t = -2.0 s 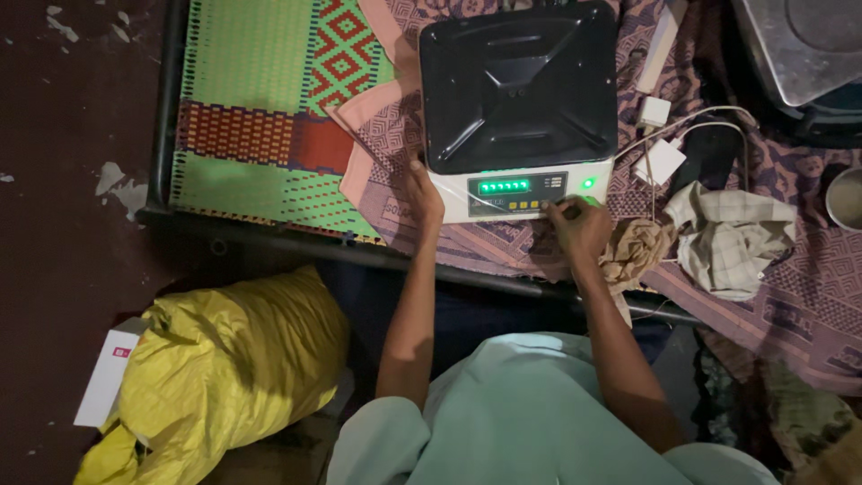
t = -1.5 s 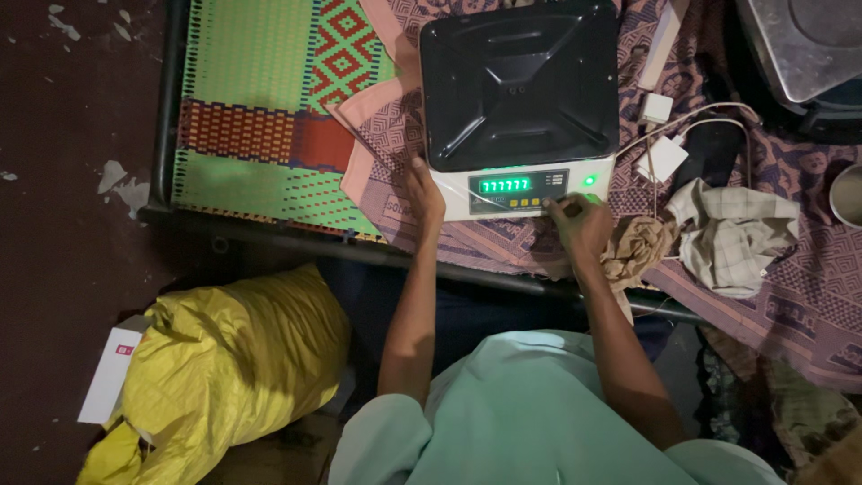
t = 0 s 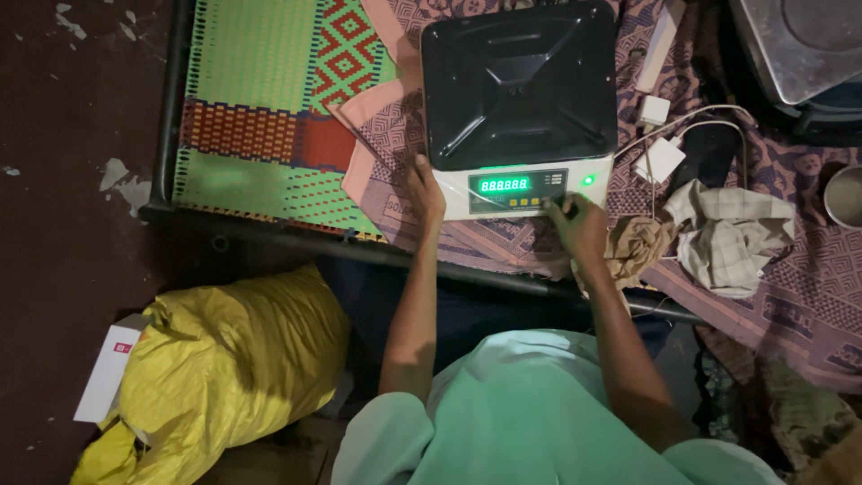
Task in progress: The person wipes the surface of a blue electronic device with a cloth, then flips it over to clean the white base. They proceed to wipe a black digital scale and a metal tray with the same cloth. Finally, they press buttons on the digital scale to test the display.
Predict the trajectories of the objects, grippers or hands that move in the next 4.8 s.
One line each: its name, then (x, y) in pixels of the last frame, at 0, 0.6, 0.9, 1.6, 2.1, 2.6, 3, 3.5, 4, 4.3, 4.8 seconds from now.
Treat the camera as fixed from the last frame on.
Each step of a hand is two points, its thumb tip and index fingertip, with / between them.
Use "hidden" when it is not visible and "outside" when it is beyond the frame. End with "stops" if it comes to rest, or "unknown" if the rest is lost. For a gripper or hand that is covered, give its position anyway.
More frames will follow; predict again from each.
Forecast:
right hand: (547, 206)/(565, 216) (546, 203)/(564, 212) (545, 202)/(564, 212) (550, 202)/(568, 215) (548, 186)/(551, 184) (529, 115)/(551, 74) (532, 112)/(552, 72) (530, 113)/(552, 71) (551, 105)/(581, 66) (579, 133)/(604, 100) (548, 121)/(577, 83)

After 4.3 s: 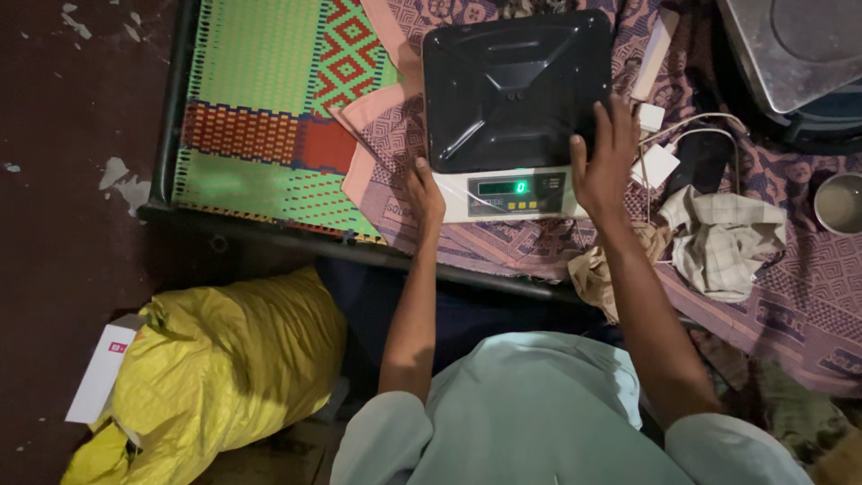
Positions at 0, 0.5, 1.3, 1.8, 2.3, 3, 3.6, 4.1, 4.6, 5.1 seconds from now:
rectangular metal tray: (820, 23) (820, 23) (820, 23) (820, 23) (820, 23) (820, 23) (820, 23) (841, 3) (855, 8) (840, 8)
left hand: (421, 160)/(422, 158) (420, 159)/(424, 159) (444, 133)/(432, 124) (498, 112)/(475, 77) (497, 112)/(474, 77) (454, 146)/(420, 124) (472, 179)/(415, 154) (472, 179)/(416, 155) (471, 180)/(418, 155) (438, 175)/(401, 153)
right hand: (576, 137)/(600, 105) (546, 125)/(574, 89) (520, 108)/(542, 70) (520, 109)/(540, 70) (520, 108)/(542, 69) (743, 120)/(766, 124) (784, 71)/(791, 81) (768, 84)/(763, 81) (858, 59)/(853, 34) (829, 123)/outside

